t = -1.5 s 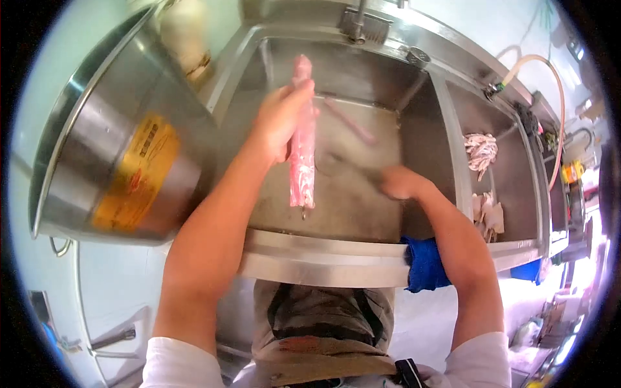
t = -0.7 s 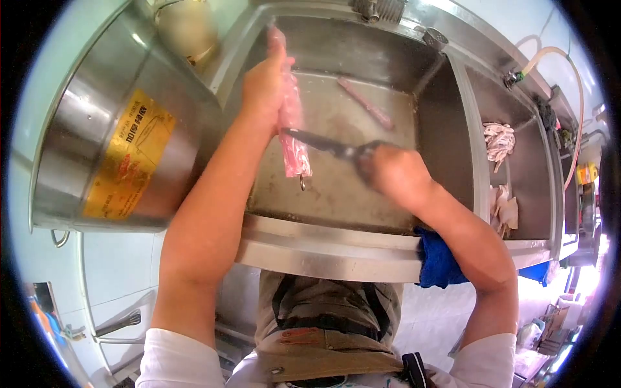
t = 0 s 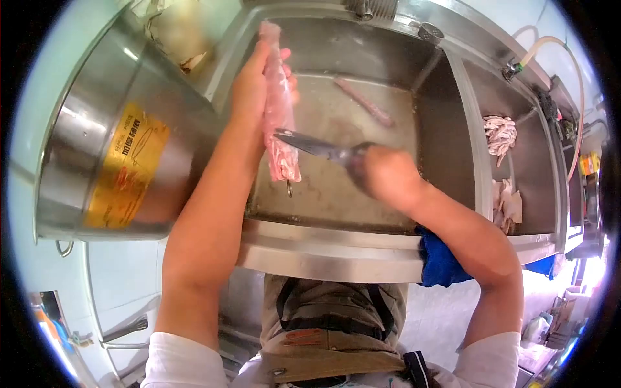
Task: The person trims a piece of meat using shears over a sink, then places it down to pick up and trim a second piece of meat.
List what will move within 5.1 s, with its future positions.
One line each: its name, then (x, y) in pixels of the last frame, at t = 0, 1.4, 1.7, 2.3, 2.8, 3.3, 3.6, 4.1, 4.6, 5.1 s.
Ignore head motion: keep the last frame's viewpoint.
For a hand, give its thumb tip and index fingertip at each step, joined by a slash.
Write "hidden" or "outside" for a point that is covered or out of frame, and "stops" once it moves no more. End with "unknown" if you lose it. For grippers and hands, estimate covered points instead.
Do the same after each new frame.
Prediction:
black-handled kitchen shears: (339, 153) (335, 157) (337, 160) (346, 159) (353, 148) (342, 158) (351, 161) (361, 148) (341, 156) (350, 147)
left hand: (265, 41)/(288, 54) (257, 48)/(278, 50) (262, 41)/(291, 41) (253, 42)/(280, 42) (250, 40)/(274, 43) (244, 43)/(272, 47) (251, 34)/(277, 44) (250, 39)/(278, 44) (251, 42)/(276, 47) (257, 45)/(282, 49)
right hand: (360, 170)/(371, 164) (354, 172)/(357, 170) (355, 174)/(359, 163) (368, 173)/(374, 161) (364, 173)/(370, 162) (364, 174)/(371, 165) (370, 175)/(373, 167) (373, 167)/(377, 158) (360, 167)/(370, 161) (363, 156)/(371, 147)

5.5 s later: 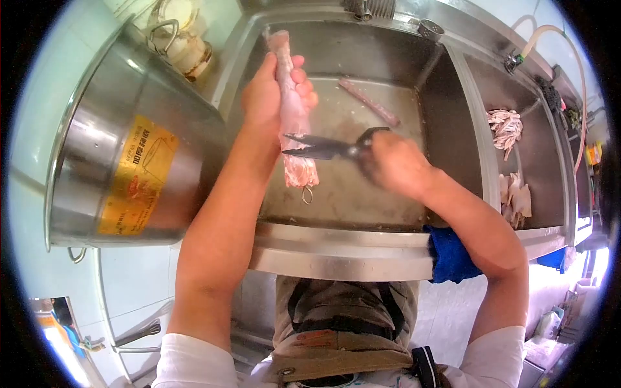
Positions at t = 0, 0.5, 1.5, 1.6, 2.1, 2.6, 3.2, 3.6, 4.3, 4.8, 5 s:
long pink piece of meat with metal ring: (293, 110) (287, 112) (274, 103) (272, 102) (270, 101) (277, 102) (316, 114) (315, 115) (324, 158) (323, 130) (360, 97)
black-handled kitchen shears: (351, 150) (374, 149) (359, 155) (358, 154) (359, 153) (373, 138) (359, 132) (359, 135) (403, 161) (386, 172) (404, 142)
left hand: (272, 56)/(298, 61) (265, 62)/(287, 65) (244, 56)/(265, 58) (239, 55)/(260, 57) (239, 58)/(259, 55) (257, 51)/(281, 49) (294, 60)/(322, 64) (300, 57)/(325, 65) (338, 130)/(335, 134) (328, 126)/(322, 116) (365, 98)/(357, 79)
right hand: (366, 159)/(372, 149) (383, 171)/(389, 167) (379, 169)/(383, 159) (385, 172)/(387, 157) (378, 167)/(378, 166) (383, 159)/(386, 155) (379, 154)/(388, 146) (375, 148)/(384, 146) (415, 173)/(418, 173) (406, 182)/(406, 183) (419, 159)/(418, 160)

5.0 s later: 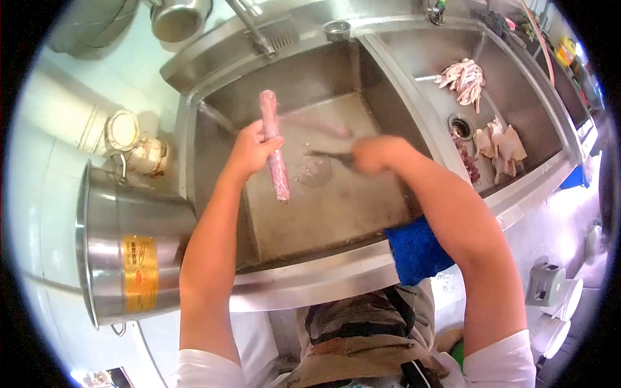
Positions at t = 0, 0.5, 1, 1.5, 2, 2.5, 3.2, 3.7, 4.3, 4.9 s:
long pink piece of meat with metal ring: (275, 145) (282, 124) (454, 130) (457, 151) (457, 151) (457, 151) hidden hidden hidden hidden
long pink piece of meat with metal ring: (316, 125) (316, 125) (318, 127) (319, 128) (342, 158) (360, 185) (285, 109) (271, 161) (275, 174) (276, 176)
black-handled kitchen shears: (343, 157) (385, 112) (509, 86) (477, 80) (478, 77) (480, 81) (366, 83) (313, 128) (317, 124) (328, 119)
left hand: (283, 142)/(275, 124) (279, 108)/(270, 102) (448, 111)/(443, 108) (337, 99)/(330, 104) (370, 123)/(360, 126) (367, 156)/(355, 156) (284, 86)/(286, 85) (270, 153)/(267, 148) (267, 145)/(271, 150) (274, 154)/(274, 154)
right hand: (363, 167)/(365, 167) (398, 126)/(401, 126) (504, 89)/(503, 99) (486, 99)/(488, 98) (489, 106)/(490, 105) (489, 102)/(486, 95) (366, 112)/(383, 108) (339, 146)/(348, 132) (345, 139)/(351, 129) (348, 144)/(355, 132)

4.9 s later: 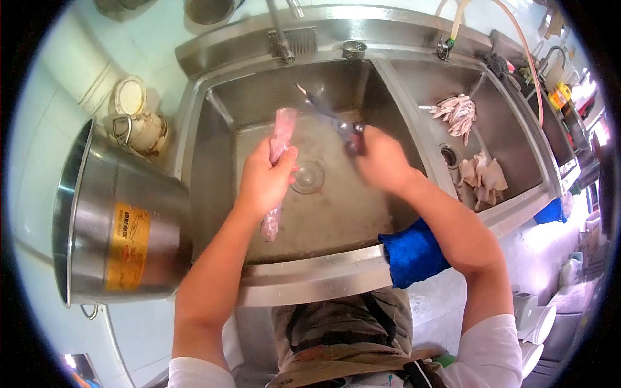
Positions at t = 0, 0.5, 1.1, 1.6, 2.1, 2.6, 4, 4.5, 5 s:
long pink piece of meat with metal ring: (278, 175) (277, 166) (277, 169) (276, 169) (276, 166) (269, 172) (257, 180) (256, 180) (265, 183)
black-handled kitchen shears: (343, 126) (337, 136) (340, 128) (337, 131) (345, 118) (325, 160) (308, 174) (316, 159) (311, 164)
left hand: (293, 148)/(290, 149) (291, 149)/(287, 143) (285, 148)/(282, 142) (291, 148)/(286, 136) (293, 147)/(286, 132) (255, 130)/(268, 133) (237, 119)/(257, 134) (236, 119)/(254, 135) (245, 124)/(264, 142)
right hand: (358, 152)/(366, 142) (356, 155)/(367, 146) (347, 159)/(356, 154) (356, 153)/(365, 140) (360, 148)/(364, 144) (347, 179)/(349, 169) (327, 188)/(334, 176) (332, 184)/(338, 174) (332, 184)/(340, 172)

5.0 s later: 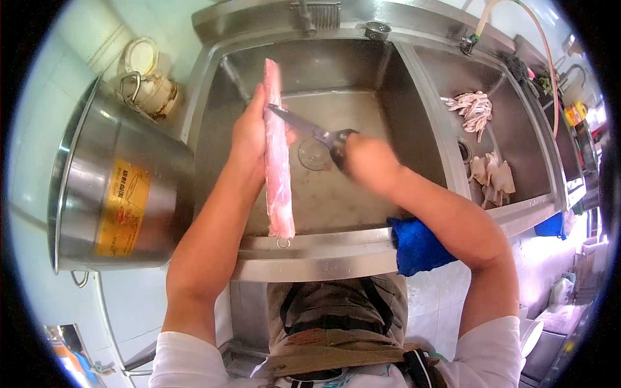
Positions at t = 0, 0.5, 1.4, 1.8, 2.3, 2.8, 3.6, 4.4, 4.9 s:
long pink piece of meat with metal ring: (278, 150) (282, 154) (274, 136) (286, 127) (289, 111) (284, 116) (283, 114) (288, 119) (290, 119)
black-handled kitchen shears: (326, 137) (335, 127) (337, 128) (355, 112) (341, 119) (338, 119) (341, 119) (337, 113) (352, 108)
left hand: (263, 86)/(281, 107) (267, 87)/(282, 104) (257, 85)/(280, 98) (294, 124)/(297, 120) (285, 126)/(297, 116) (282, 139)/(293, 124) (283, 143)/(294, 128) (289, 141)/(297, 133) (290, 148)/(299, 130)
right hand: (346, 159)/(355, 149) (349, 144)/(357, 134) (336, 153)/(348, 156) (352, 141)/(364, 146) (358, 143)/(367, 129) (352, 137)/(362, 131) (353, 142)/(363, 134) (352, 134)/(363, 123) (357, 125)/(367, 128)

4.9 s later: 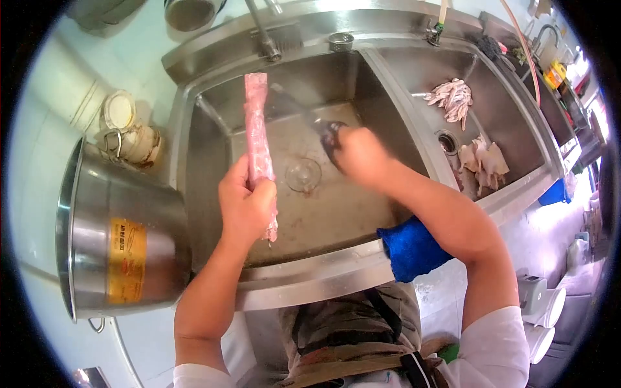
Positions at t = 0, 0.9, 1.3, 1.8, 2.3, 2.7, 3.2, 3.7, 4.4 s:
long pink piece of meat with metal ring: (260, 155) (264, 156) (266, 159) (268, 161) (260, 170) (262, 173) (270, 179) (264, 178) (264, 176)
black-handled kitchen shears: (323, 129) (315, 127) (325, 116) (319, 130) (311, 140) (315, 138) (318, 135) (311, 132) (318, 130)
left hand: (265, 183)/(271, 164) (269, 185)/(271, 154) (267, 187)/(270, 153) (263, 188)/(269, 140) (267, 157)/(270, 159) (265, 168)/(271, 160) (274, 176)/(280, 168) (259, 172)/(280, 167) (264, 157)/(281, 157)
right hand: (331, 145)/(342, 145) (328, 140)/(341, 131) (338, 145)/(344, 139) (341, 151)/(346, 143) (329, 156)/(334, 142) (339, 156)/(344, 146) (336, 152)/(343, 143) (326, 145)/(338, 136) (332, 145)/(343, 140)

